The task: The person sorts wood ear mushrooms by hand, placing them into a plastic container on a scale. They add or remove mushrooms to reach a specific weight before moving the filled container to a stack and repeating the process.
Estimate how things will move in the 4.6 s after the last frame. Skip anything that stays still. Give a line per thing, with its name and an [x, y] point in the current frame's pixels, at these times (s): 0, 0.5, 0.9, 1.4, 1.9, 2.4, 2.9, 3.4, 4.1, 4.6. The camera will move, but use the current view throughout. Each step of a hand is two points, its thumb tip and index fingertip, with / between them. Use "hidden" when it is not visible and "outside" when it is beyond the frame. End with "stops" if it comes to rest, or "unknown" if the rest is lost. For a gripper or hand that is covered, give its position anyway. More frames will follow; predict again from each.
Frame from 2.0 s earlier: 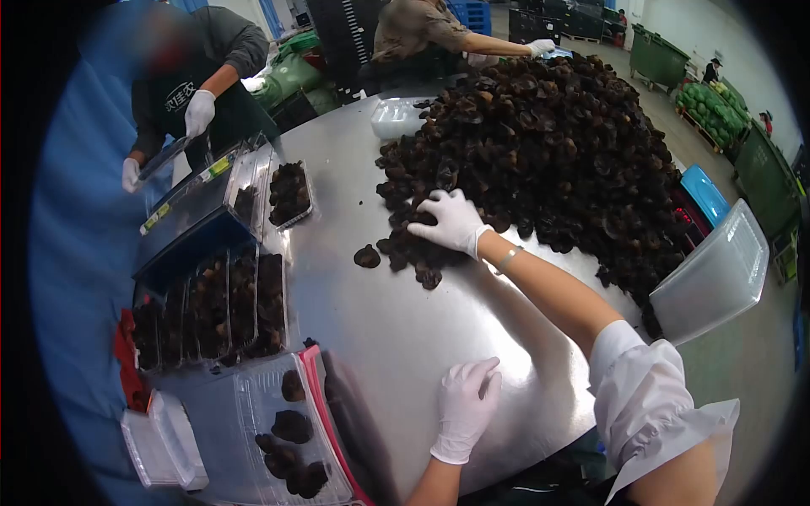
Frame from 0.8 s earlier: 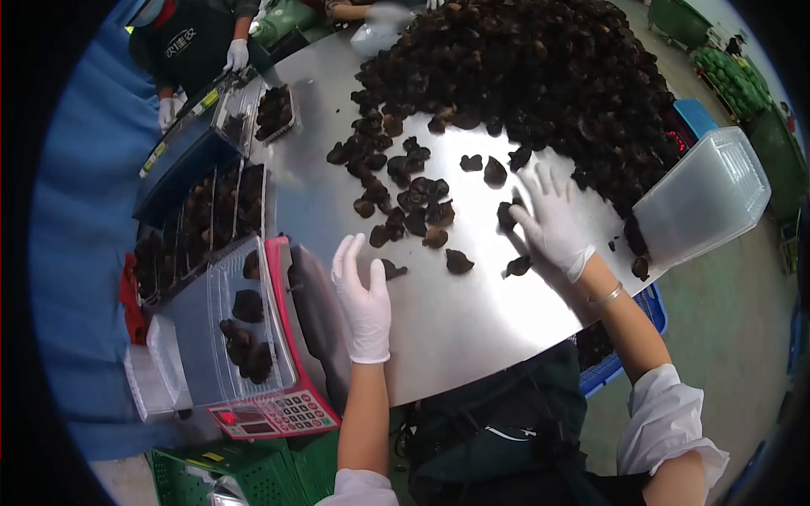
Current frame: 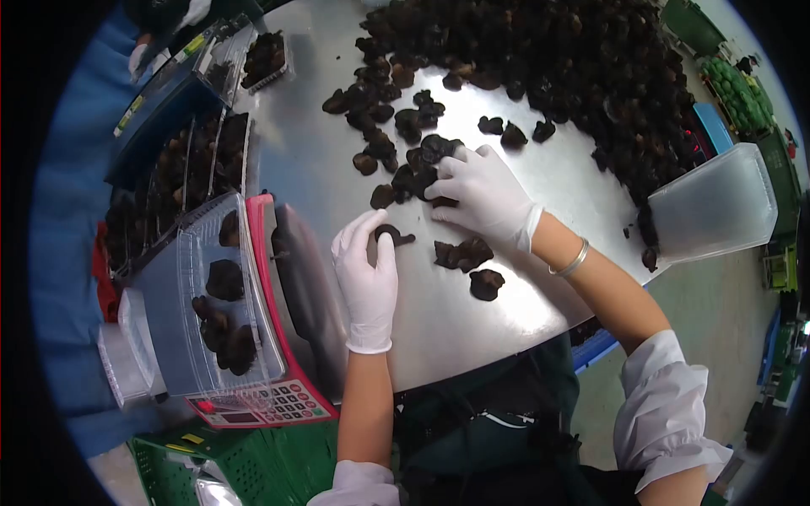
brown wood ear mushroom: [461, 175] [461, 175] [461, 175] [471, 165] [548, 180] [614, 198] stops
small black wood ear mushroom: hidden hidden hidden hidden hidden hidden [437, 200] [438, 205] [498, 237] hidden
left hand: [384, 240]/[382, 218] [384, 238]/[382, 218] [393, 240]/[393, 215] [382, 235]/[385, 219] [403, 235]/[400, 216] [389, 243]/[395, 228] [405, 248]/[406, 235] [403, 249]/[404, 236] [400, 250]/[405, 235] [382, 246]/[373, 219]
right hand: [440, 213]/[439, 203] [529, 214]/[530, 209] [554, 242]/[549, 219] [465, 173]/[464, 141] [598, 238]/[600, 212] [427, 185]/[428, 143] [490, 249]/[481, 222] [436, 227]/[439, 188] [617, 194]/[609, 177] [456, 248]/[446, 220]

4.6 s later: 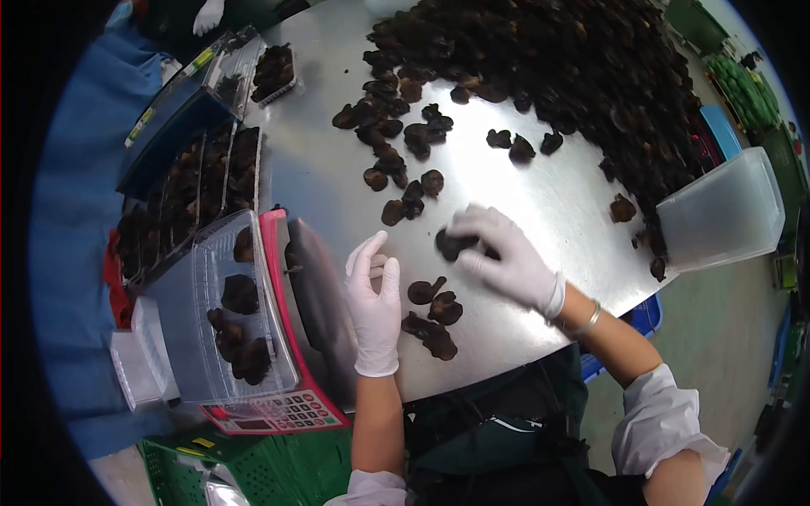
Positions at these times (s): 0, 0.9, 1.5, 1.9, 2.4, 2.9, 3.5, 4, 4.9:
left hand: [392, 261]/[383, 235] [361, 257]/[353, 233] [381, 257]/[371, 242] [381, 261]/[379, 249] [375, 263]/[375, 252] [378, 262]/[377, 248] [371, 262]/[374, 249] [367, 265]/[372, 248] [399, 264]/[390, 243]
right hand: [464, 263]/[455, 235] [417, 190]/[400, 178] [407, 239]/[378, 218] [580, 229]/[603, 194] [407, 166]/[390, 159] [426, 166]/[405, 141] [450, 256]/[425, 231] [470, 203]/[427, 183] [386, 191]/[368, 194]

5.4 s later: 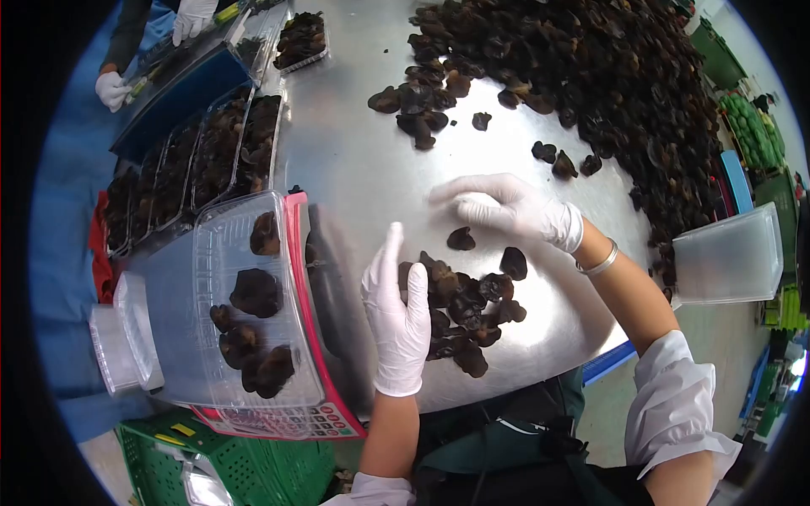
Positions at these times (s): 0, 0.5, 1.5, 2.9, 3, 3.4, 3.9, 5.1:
handful of dark wood ear mushrooms: [466, 310] [466, 310] [466, 310] [470, 311] [477, 309] [465, 304] [447, 253] [246, 313]
left hand: [418, 263]/[402, 234] [433, 270]/[426, 249] [385, 260]/[388, 242] [420, 273]/[415, 241] [420, 316]/[380, 273] [479, 361]/[395, 295] [446, 292]/[424, 228] [263, 426]/[195, 378]
right hand: [459, 213]/[430, 197] [640, 259]/[665, 235] [596, 248]/[583, 234] [490, 278]/[466, 236] [539, 266]/[527, 195] [516, 344]/[494, 225] [469, 296]/[429, 232] [215, 301]/[177, 228]

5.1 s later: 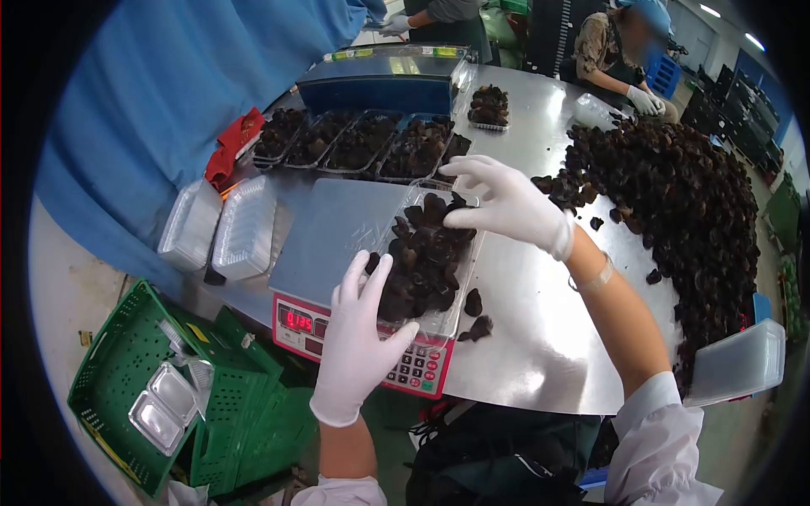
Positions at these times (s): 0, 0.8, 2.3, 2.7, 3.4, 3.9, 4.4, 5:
stemmed wood ear mushroom: [477, 329] [475, 409] hidden hidden hidden hidden hidden hidden
dark brown wood ear mushroom: hidden hidden [481, 223] [668, 393] hidden hidden hidden hidden
small brown wood ear mushroom: hidden hidden hidden [559, 286] [547, 247] hidden hidden hidden
left hand: [404, 328]/[385, 261] [489, 429]/[481, 412] [539, 398]/[553, 381] [550, 391]/[551, 354] [547, 366]/[548, 336] [533, 360]/[532, 347] [539, 370]/[547, 346] [541, 375]/[552, 349]
right hand: [453, 223]/[448, 171] [486, 415]/[493, 406] [490, 228]/[490, 219] [671, 394]/[677, 387] [540, 252]/[540, 237] [515, 279]/[520, 254] [633, 332]/[656, 316] [671, 412]/[686, 411]

